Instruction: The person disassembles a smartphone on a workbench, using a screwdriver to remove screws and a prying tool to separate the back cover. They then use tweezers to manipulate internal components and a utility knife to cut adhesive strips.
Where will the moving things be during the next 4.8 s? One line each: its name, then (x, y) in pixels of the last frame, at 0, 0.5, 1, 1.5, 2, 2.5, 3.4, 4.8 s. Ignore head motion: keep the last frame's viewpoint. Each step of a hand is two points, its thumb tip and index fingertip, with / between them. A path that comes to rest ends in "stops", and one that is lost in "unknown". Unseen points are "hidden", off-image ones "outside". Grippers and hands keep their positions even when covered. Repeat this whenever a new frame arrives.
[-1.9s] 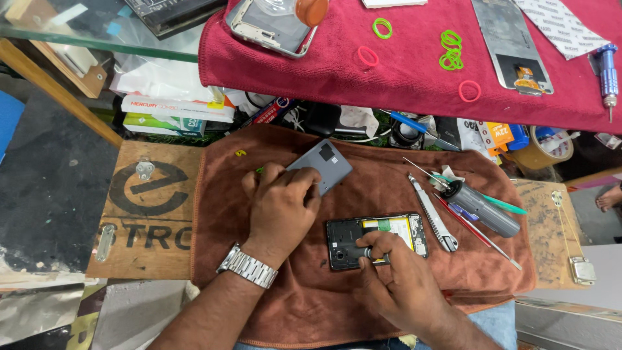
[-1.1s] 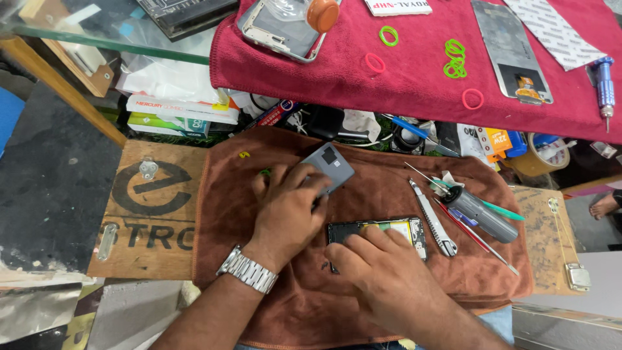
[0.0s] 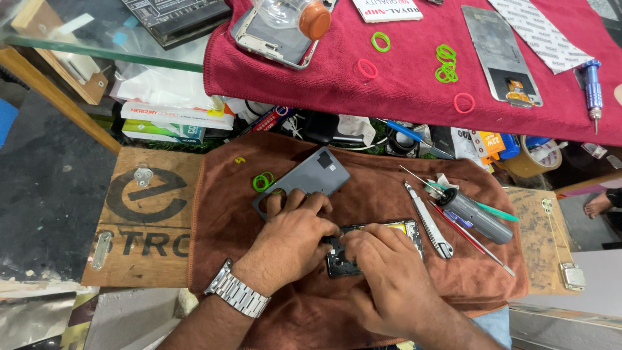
small grey precision screwdriver: hidden (425, 238) (487, 247) (509, 260) stops
black inner motherboard cover with flap: (339, 255) (339, 255) (339, 255) (339, 255) (339, 255) (339, 255) (339, 255) (373, 253)
left hand: (325, 255)/(336, 239) (330, 263)/(327, 261) (309, 247)/(309, 248) (333, 262)/(333, 251) (297, 303)/(321, 260) (323, 263)/(337, 260) (325, 261)/(324, 257) (368, 289)/(380, 224)
right hand: (361, 286)/(350, 255) (419, 247)/(435, 238) (452, 253)/(464, 259) (466, 258)/(476, 258) (466, 259)/(476, 259) (468, 262)/(480, 260) (470, 264)/(480, 259) (477, 260)/(480, 248)

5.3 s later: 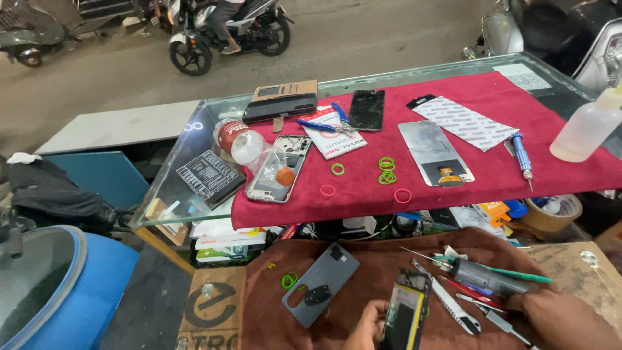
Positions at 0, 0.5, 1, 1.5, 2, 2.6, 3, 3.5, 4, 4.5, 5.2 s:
opened smartphone with yellow-edged battery: (404, 319) (389, 283) (401, 280) (385, 281) (427, 307) (456, 341) outside (455, 324) (423, 301) (398, 278) outside
red tweezers: (470, 293) (470, 293) (470, 293) (524, 322) outside outside outside outside (546, 345) outside (358, 267)
black inner motherboard cover with flap: (398, 332) (397, 311) (411, 302) (397, 311) (434, 349) outside outside outside (441, 334) outside (327, 293)
left hand: (406, 342)/(398, 307) (362, 285)/(371, 253) (354, 278)/(376, 244) (334, 274)/(386, 245) (371, 295)/(371, 278) (407, 304)/(405, 284) (441, 324)/(440, 299) (429, 309)/(458, 283) (427, 326)/(427, 274) (377, 269)/(405, 251) outside/(484, 332)
right hand: (546, 338)/(542, 330) (507, 309)/(496, 291) (477, 279)/(470, 247) (473, 349)/(472, 329) outside outside outside outside outside/(518, 343) outside (352, 298)/(349, 289)

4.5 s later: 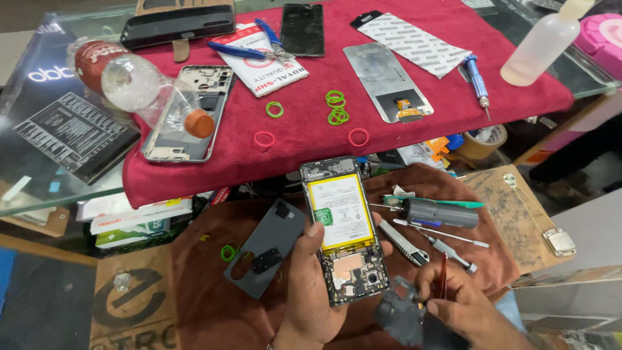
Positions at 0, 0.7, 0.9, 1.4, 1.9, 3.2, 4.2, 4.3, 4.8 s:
opened smartphone with yellow-edged battery: (344, 229) (457, 305) (490, 310) (351, 287) (432, 339) outside (441, 346) stops
red tweezers: (443, 277) (297, 219) (298, 224) (308, 234) (318, 244) outside (578, 341) (584, 345) (585, 343)
black inner motherboard cover with flap: (406, 315) (264, 254) (266, 258) (257, 267) stops
left hand: (322, 227)/(350, 198) (447, 309)/(436, 273) (449, 309)/(447, 276) (324, 240)/(343, 231) (364, 252)/(446, 257) (364, 250)/(429, 277) (384, 251)/(456, 282) (382, 252)/(455, 281) (385, 255)/(460, 283)
right hand: (433, 305)/(429, 294) (291, 254)/(287, 244) (275, 253)/(283, 243) (396, 265)/(395, 251) (426, 280)/(419, 256) outside/(539, 340) (523, 337)/(538, 318) (526, 341)/(543, 322) (520, 336)/(536, 318)

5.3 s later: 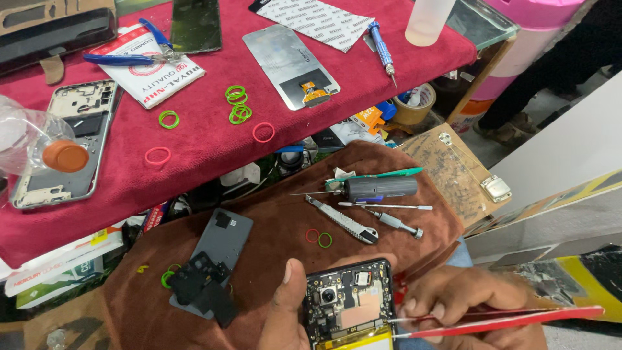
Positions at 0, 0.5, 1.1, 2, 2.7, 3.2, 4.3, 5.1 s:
opened smartphone with yellow-edged battery: (352, 329) (349, 328) (340, 321) (347, 335) (346, 332) (346, 332) (321, 303) (281, 257)
red tweezers: (496, 322) (482, 309) (438, 280) (474, 296) (468, 298) (468, 301) (531, 310) (368, 227)
left hand: (290, 254)/(377, 261) (285, 251)/(377, 256) (271, 244)/(365, 243) (284, 262)/(378, 267) (285, 258)/(378, 265) (288, 252)/(377, 262) (259, 236)/(344, 239) (226, 261)/(230, 222)
right hand: (435, 337)/(447, 319) (419, 317)/(430, 305) (412, 299)/(417, 281) (417, 321)/(428, 309) (413, 316)/(425, 303) (411, 316)/(423, 306) (443, 281)/(452, 265) (394, 243)/(398, 220)

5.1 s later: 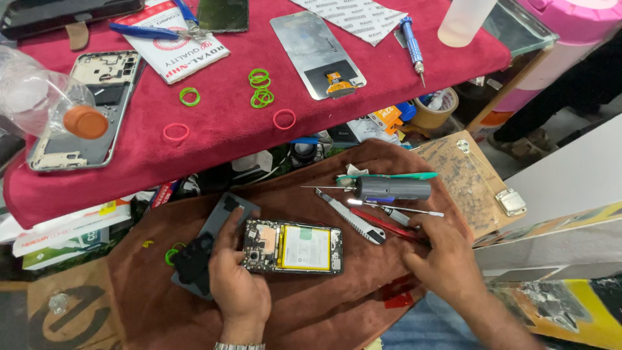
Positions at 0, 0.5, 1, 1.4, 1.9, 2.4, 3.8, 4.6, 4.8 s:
opened smartphone with yellow-edged battery: (293, 247) (301, 273) stops
small grey precision screwdriver: (398, 216) (429, 220) (346, 216) (325, 222) (313, 222) (315, 227) (321, 237) (323, 226) (321, 231)
red tweezers: (391, 227) (378, 231) (378, 231) (378, 231) (378, 231) (378, 231) (378, 231) hidden hidden
left hand: (240, 244)/(246, 206) (301, 298)/(276, 235) (342, 286)/(324, 246) (341, 284)/(330, 245) (344, 286)/(329, 240) (344, 288)/(315, 239) (332, 267)/(318, 239) (229, 240)/(224, 239) (217, 243)/(212, 241)
right hand: (409, 247)/(415, 223) (446, 214)/(447, 212) (351, 229)/(377, 191) (339, 237)/(352, 206) (336, 233)/(343, 203) (336, 240)/(342, 214) (369, 258)/(358, 232) (353, 230)/(360, 220) (343, 232)/(352, 223)

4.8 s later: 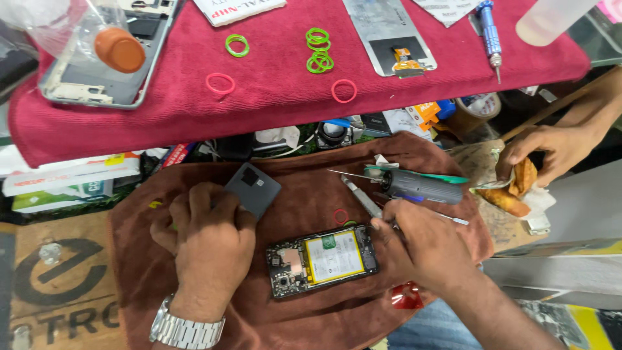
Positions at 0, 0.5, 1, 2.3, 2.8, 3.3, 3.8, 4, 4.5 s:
small grey precision screwdriver: (389, 225) (382, 223) (384, 226) hidden hidden hidden (391, 238) stops
left hand: (243, 214)/(237, 211) (245, 227)/(237, 221) (264, 234)/(255, 210) (317, 241)/(307, 205) (452, 304)/(465, 261) (383, 228)/(398, 201) (366, 252)/(364, 238) (361, 240)/(353, 237) (259, 204)/(252, 197)
right hand: (381, 226)/(392, 218) (389, 243)/(384, 214) (393, 246)/(391, 221) (382, 256)/(378, 228) (387, 250)/(392, 227) (384, 264)/(390, 237) (400, 263)/(399, 236) (398, 243)/(410, 232) (385, 252)/(387, 236)

